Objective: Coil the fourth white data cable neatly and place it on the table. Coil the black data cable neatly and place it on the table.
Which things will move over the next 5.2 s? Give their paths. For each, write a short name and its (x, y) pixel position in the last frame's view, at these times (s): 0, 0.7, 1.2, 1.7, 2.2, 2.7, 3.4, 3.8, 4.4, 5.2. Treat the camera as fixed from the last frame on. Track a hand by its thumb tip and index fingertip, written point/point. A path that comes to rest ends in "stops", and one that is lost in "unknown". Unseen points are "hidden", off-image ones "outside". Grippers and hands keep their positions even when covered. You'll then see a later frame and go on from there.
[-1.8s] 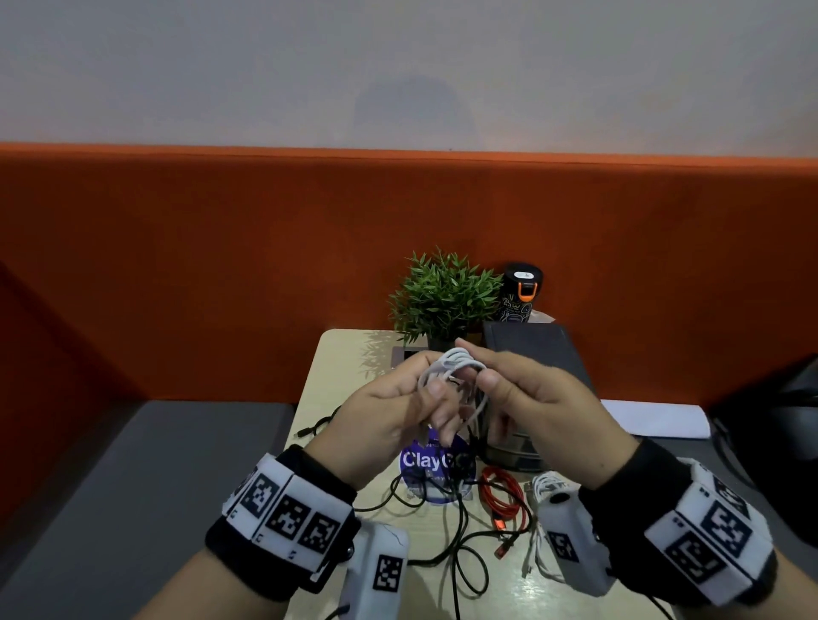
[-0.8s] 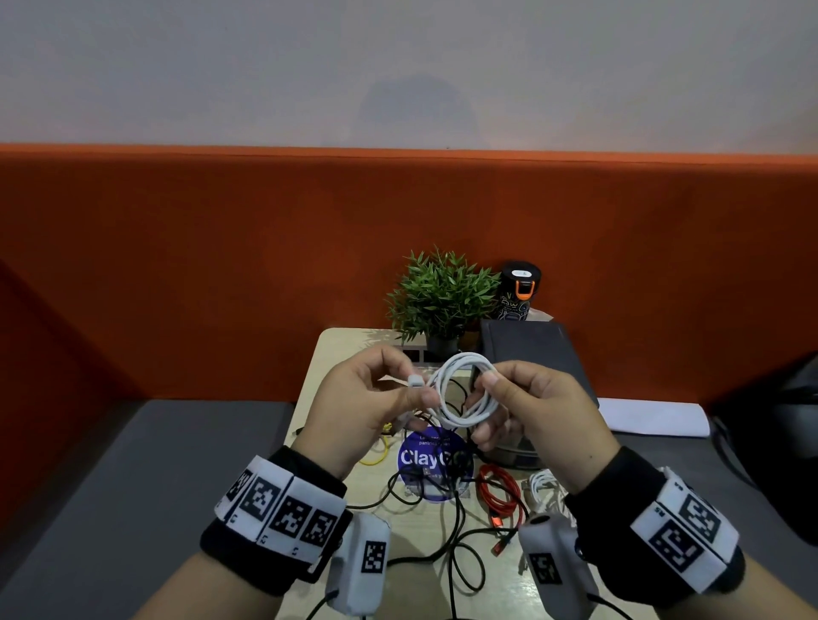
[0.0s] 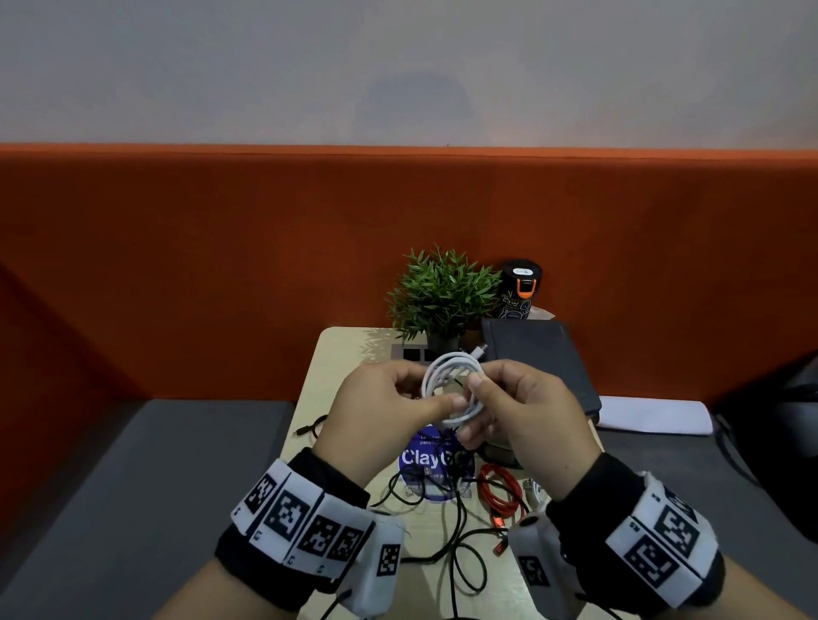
white data cable: (454, 387) (447, 397) (451, 399) (451, 388) (445, 390) (445, 396) (477, 447) (563, 490) (554, 548) (548, 557)
left hand: (462, 392)/(454, 383) (449, 411)/(455, 395) (463, 400)/(450, 382) (436, 367)/(445, 361) (435, 363)/(433, 370) (438, 364)/(429, 352) (455, 436)/(460, 419) (434, 513)/(445, 511) (441, 550)/(450, 542) (458, 474)/(464, 472)
right hand: (470, 377)/(456, 387) (463, 384)/(449, 380) (472, 390)/(459, 403) (467, 385)/(448, 373) (466, 391)/(444, 370) (459, 393)/(443, 366) (493, 430)/(480, 421) (587, 489)/(581, 483) (574, 557)/(576, 553) (459, 443)/(453, 467)

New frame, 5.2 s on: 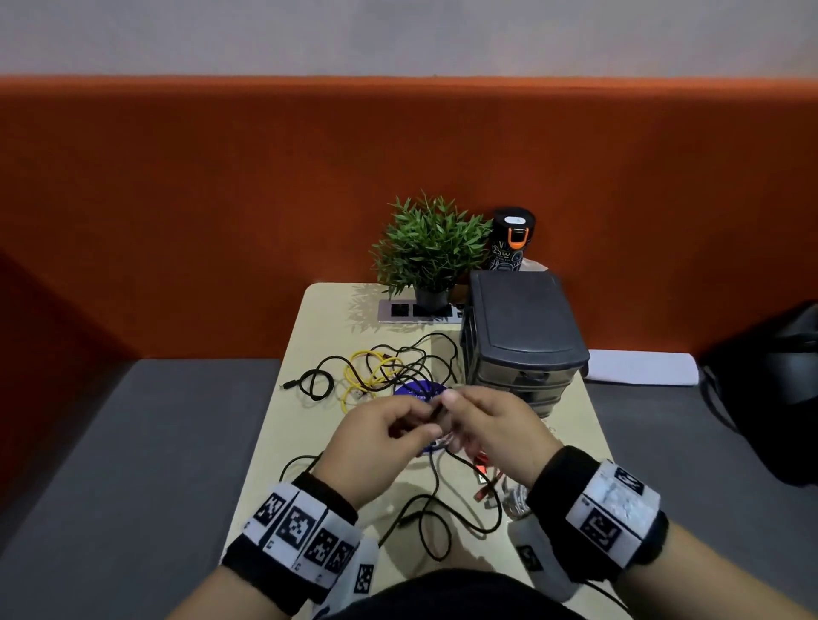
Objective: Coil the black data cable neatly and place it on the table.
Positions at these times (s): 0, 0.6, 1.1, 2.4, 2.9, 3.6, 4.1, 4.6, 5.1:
thick black data cable: (444, 496) (409, 465) (457, 451) (384, 337) (400, 303) (393, 283) (374, 248) (364, 245) (396, 251)
left hand: (440, 426)/(444, 424) (405, 351)/(459, 297) (382, 311)/(397, 319) (382, 315)/(417, 270) (404, 299)/(419, 328) (394, 285)/(436, 309) (378, 252)/(419, 249) (390, 271)/(413, 266) (401, 289)/(434, 312)
right hand: (440, 396)/(435, 420) (426, 346)/(404, 342) (456, 345)/(455, 366) (403, 363)/(382, 366) (418, 326)/(419, 313) (439, 265)/(440, 263) (409, 301)/(384, 283) (373, 377)/(379, 388) (436, 246)/(436, 247)

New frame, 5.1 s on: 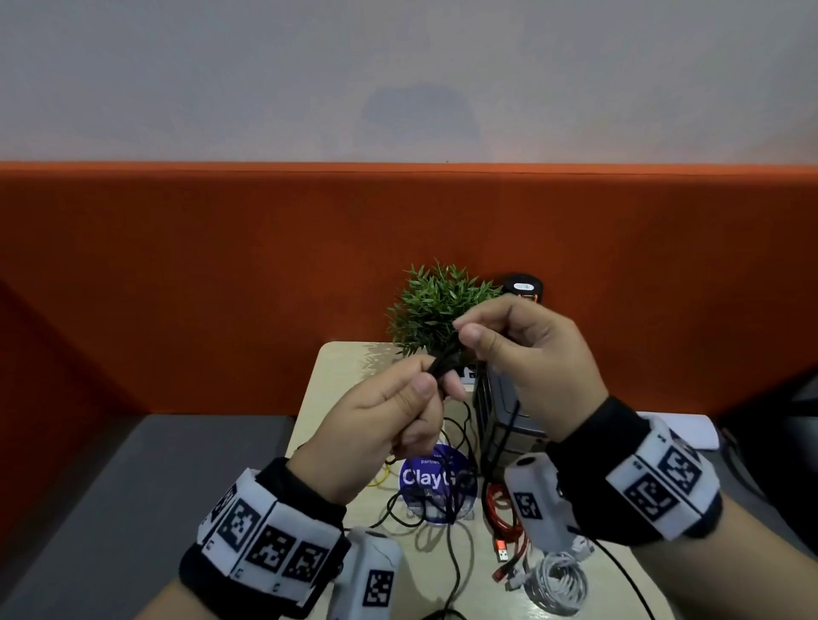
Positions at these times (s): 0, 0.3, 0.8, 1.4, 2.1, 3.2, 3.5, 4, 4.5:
thick black data cable: (445, 362) (408, 349) (413, 367) (425, 352) (423, 367) (429, 371) (437, 354) (393, 329) (445, 378)
left hand: (430, 371)/(460, 392) (403, 340)/(429, 352) (418, 364)/(432, 378) (422, 351)/(434, 371) (419, 348)/(434, 381) (421, 359)/(435, 396) (442, 354)/(452, 381) (412, 332)/(411, 349) (458, 391)/(452, 408)
right hand: (461, 330)/(461, 330) (426, 385)/(405, 393) (417, 420)/(413, 444) (445, 344)/(420, 341) (439, 377)/(444, 395) (452, 365)/(450, 381) (459, 328)/(432, 323) (401, 446)/(388, 461) (456, 339)/(453, 347)

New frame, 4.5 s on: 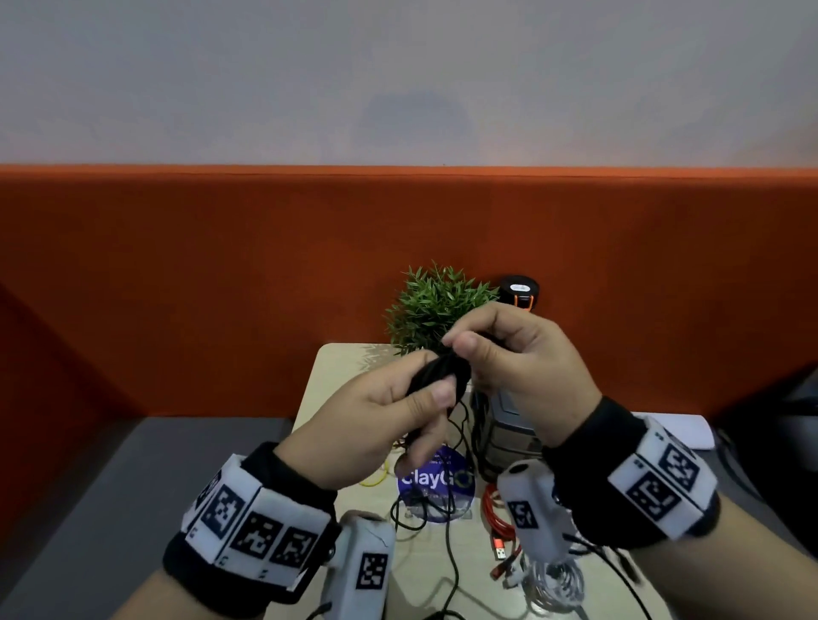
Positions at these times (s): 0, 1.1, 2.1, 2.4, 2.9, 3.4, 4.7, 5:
thick black data cable: (442, 375) (400, 352) (418, 368) (386, 354) (407, 357) (401, 372) (336, 322) (310, 314)
left hand: (455, 387)/(449, 404) (419, 370)/(438, 338) (411, 356)/(417, 393) (384, 329)/(408, 350) (436, 376)/(427, 380) (414, 384)/(410, 404) (331, 300)/(357, 307) (295, 291)/(318, 310)
right hand: (453, 336)/(450, 344) (411, 427)/(406, 446) (435, 339)/(411, 320) (411, 398)/(388, 398) (422, 426)/(435, 439) (451, 384)/(439, 381) (425, 431)/(416, 439) (437, 435)/(434, 351)

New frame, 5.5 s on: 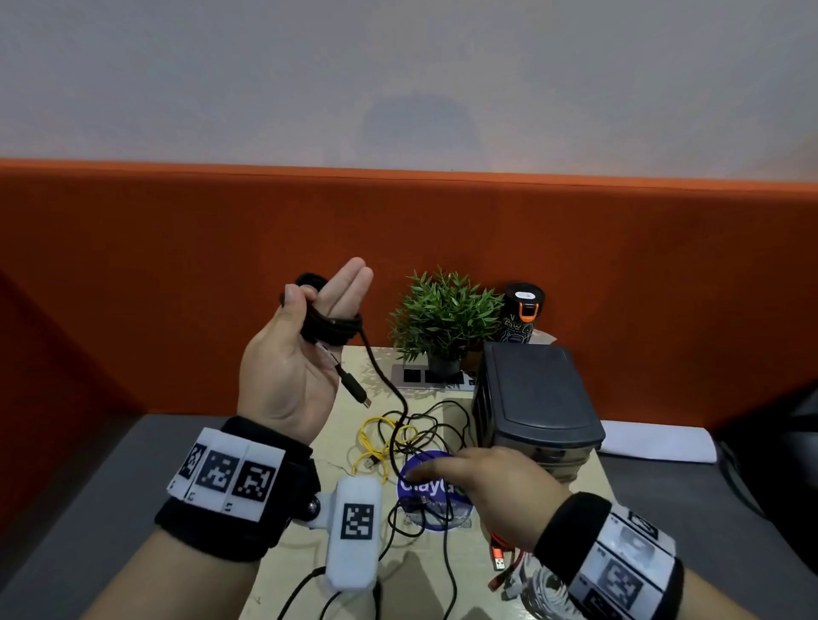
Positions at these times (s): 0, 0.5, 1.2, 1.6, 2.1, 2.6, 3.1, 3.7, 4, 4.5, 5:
thick black data cable: (327, 320) (386, 363) (404, 372) (416, 379) (424, 380) (431, 404) (449, 419) (444, 456) (457, 470) (446, 437) (454, 424)
left hand: (292, 287)/(327, 288) (407, 371)/(407, 384) (408, 363)/(399, 394) (418, 375)/(419, 401) (424, 360)/(438, 388) (464, 423)/(457, 425) (470, 408)/(451, 438) (462, 412)/(448, 446) (476, 439)/(454, 467) (452, 393)/(449, 429) (442, 402)/(446, 414)
right hand: (471, 467)/(397, 453) (526, 340)/(493, 362) (443, 405)/(425, 382) (437, 387)/(440, 377) (445, 375)/(419, 378) (413, 396)/(423, 411) (454, 355)/(455, 379) (453, 443)/(421, 349) (456, 462)/(414, 406) (456, 420)/(432, 392) (455, 409)/(439, 387)

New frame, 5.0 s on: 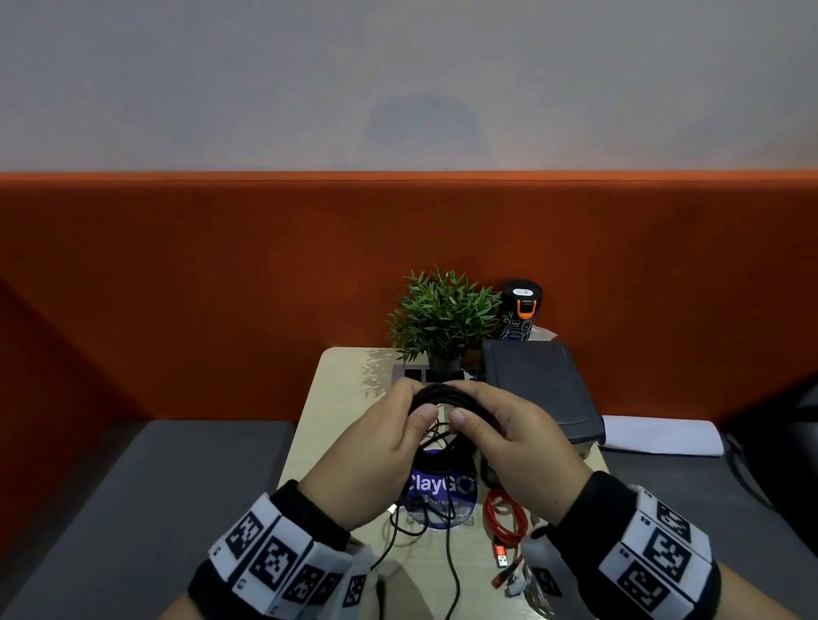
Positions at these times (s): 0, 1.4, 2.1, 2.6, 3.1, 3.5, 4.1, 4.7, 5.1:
thick black data cable: (447, 422) (462, 407) (457, 412) (439, 400) (439, 393) (452, 394) (448, 386) (446, 403) (445, 397)
left hand: (435, 401)/(440, 412) (453, 400)/(453, 383) (443, 408)/(437, 387) (426, 370)/(421, 366) (429, 370)/(430, 371) (442, 379)/(444, 373) (434, 358)/(441, 365) (430, 368)/(454, 365) (430, 371)/(450, 369)
right hand: (448, 407)/(431, 386) (444, 433)/(433, 385) (445, 435)/(430, 429) (454, 443)/(426, 407) (455, 414)/(443, 416) (443, 389)/(435, 369) (438, 395)/(443, 384) (440, 419)/(447, 419) (444, 402)/(424, 399)

